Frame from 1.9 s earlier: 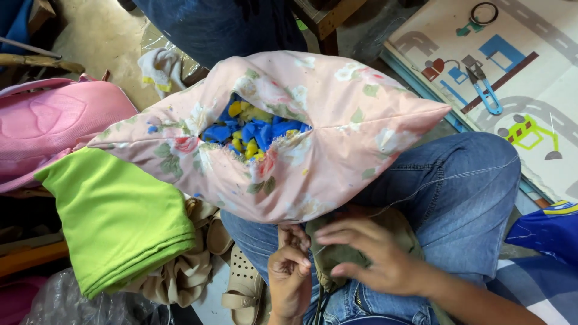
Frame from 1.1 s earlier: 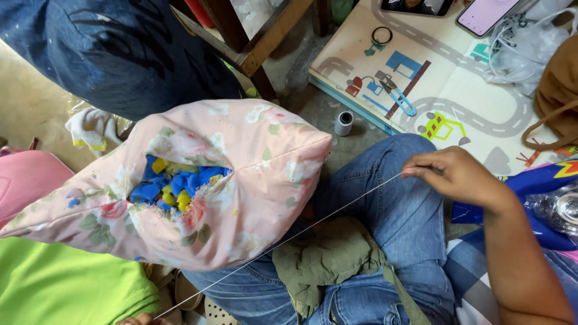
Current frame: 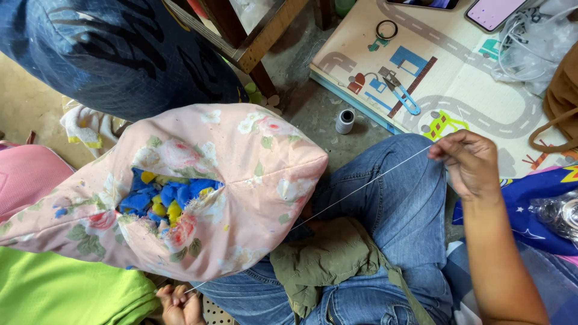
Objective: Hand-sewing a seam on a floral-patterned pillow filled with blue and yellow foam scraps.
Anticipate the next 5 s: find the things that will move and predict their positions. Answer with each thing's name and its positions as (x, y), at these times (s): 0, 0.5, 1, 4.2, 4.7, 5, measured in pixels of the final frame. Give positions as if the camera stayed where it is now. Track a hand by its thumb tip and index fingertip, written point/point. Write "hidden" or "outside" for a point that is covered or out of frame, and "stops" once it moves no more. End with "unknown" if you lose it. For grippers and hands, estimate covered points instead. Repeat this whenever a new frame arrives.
white sewing thread with needle: (312, 218) (309, 237) (283, 275) (325, 248) (325, 250) (323, 264)
left hand: (153, 295)/(159, 293) (163, 293)/(165, 292) outside/(348, 277) (199, 296)/(203, 292) (198, 301)/(202, 297) (232, 304)/(231, 306)
right hand: (436, 147)/(438, 144) (481, 138)/(476, 149) (420, 248)/(433, 247) unknown

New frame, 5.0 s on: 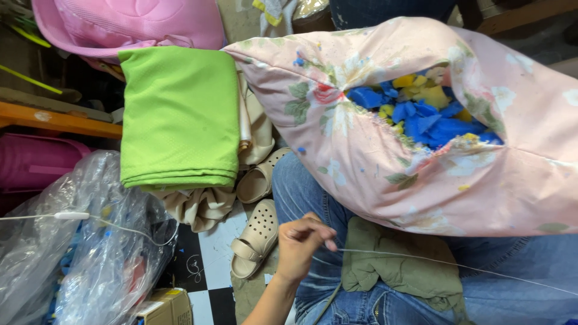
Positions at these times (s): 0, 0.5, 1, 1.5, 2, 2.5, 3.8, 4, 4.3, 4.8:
white sewing thread with needle: (452, 264) (457, 252) (490, 260) (459, 265) (485, 259) (499, 259) (553, 271) (544, 269) (532, 266) (517, 263)
left hand: (323, 230)/(324, 230) (400, 308)/(404, 308) (416, 291)/(418, 291) (433, 273)/(435, 275) (430, 274)/(432, 274) (427, 265)/(428, 260) (461, 289)/(499, 277) (461, 279)/(500, 260) (464, 279)/(484, 246) (443, 277)/(443, 270)

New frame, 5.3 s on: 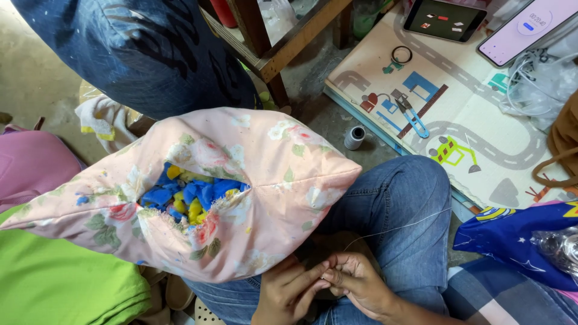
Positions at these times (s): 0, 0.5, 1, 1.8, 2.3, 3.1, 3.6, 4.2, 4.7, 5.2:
white sewing thread with needle: (372, 235) (370, 233) (373, 228) (365, 228) (363, 233) (371, 231) (379, 235) (385, 230) (376, 229) (374, 234)
left hand: (323, 279)/(327, 264) (321, 273)/(323, 261) (326, 267)/(322, 257) (335, 247)/(334, 238) (337, 265)/(341, 265) (342, 266)/(336, 234) (347, 272)/(352, 240) (344, 262)/(356, 234) (345, 259)/(348, 247) (335, 264)/(345, 255)
right hand: (324, 274)/(325, 275) (334, 264)/(328, 265) (363, 231)/(358, 230) (351, 250)/(350, 245) (352, 270)/(346, 250) (351, 249)/(348, 242) (366, 243)/(361, 242) (370, 238)/(367, 238) (358, 248)/(355, 247) (354, 262)/(351, 262)

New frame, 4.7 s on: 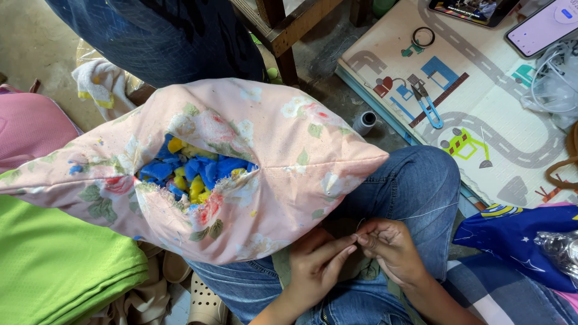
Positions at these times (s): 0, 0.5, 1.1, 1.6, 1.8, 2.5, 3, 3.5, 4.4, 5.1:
white sewing thread with needle: (384, 221) (380, 225) (382, 226) (384, 217) (383, 220) (385, 219) (387, 222) (386, 222) (371, 227) (371, 225)
left hand: (351, 249)/(355, 237) (339, 253)/(350, 244) (337, 247)/(340, 236) (350, 246)/(349, 236) (371, 242)/(376, 233) (369, 228)/(372, 221) (372, 239)/(374, 235) (373, 234)/(376, 225) (357, 276)/(358, 280) (357, 253)/(357, 254)
right hand: (362, 238)/(359, 237) (356, 251)/(354, 251) (355, 243)/(348, 237) (384, 221)/(380, 216) (387, 223)/(385, 222) (376, 232)/(376, 231) (376, 237)/(373, 235) (377, 237)/(375, 237) (365, 282)/(354, 266) (374, 239)/(372, 238)

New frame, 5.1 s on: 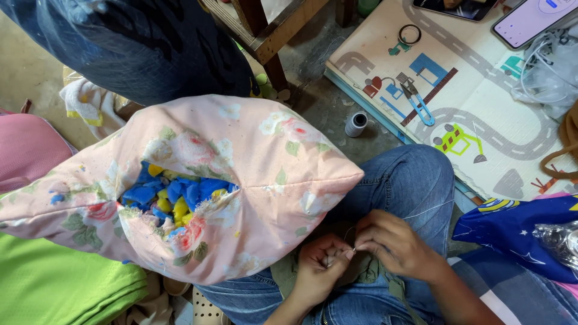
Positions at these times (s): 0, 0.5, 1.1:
white sewing thread with needle: (361, 227) (380, 221) (380, 219)
right hand: (365, 242)/(363, 240) (432, 111)/(428, 98) (419, 113)/(410, 107)

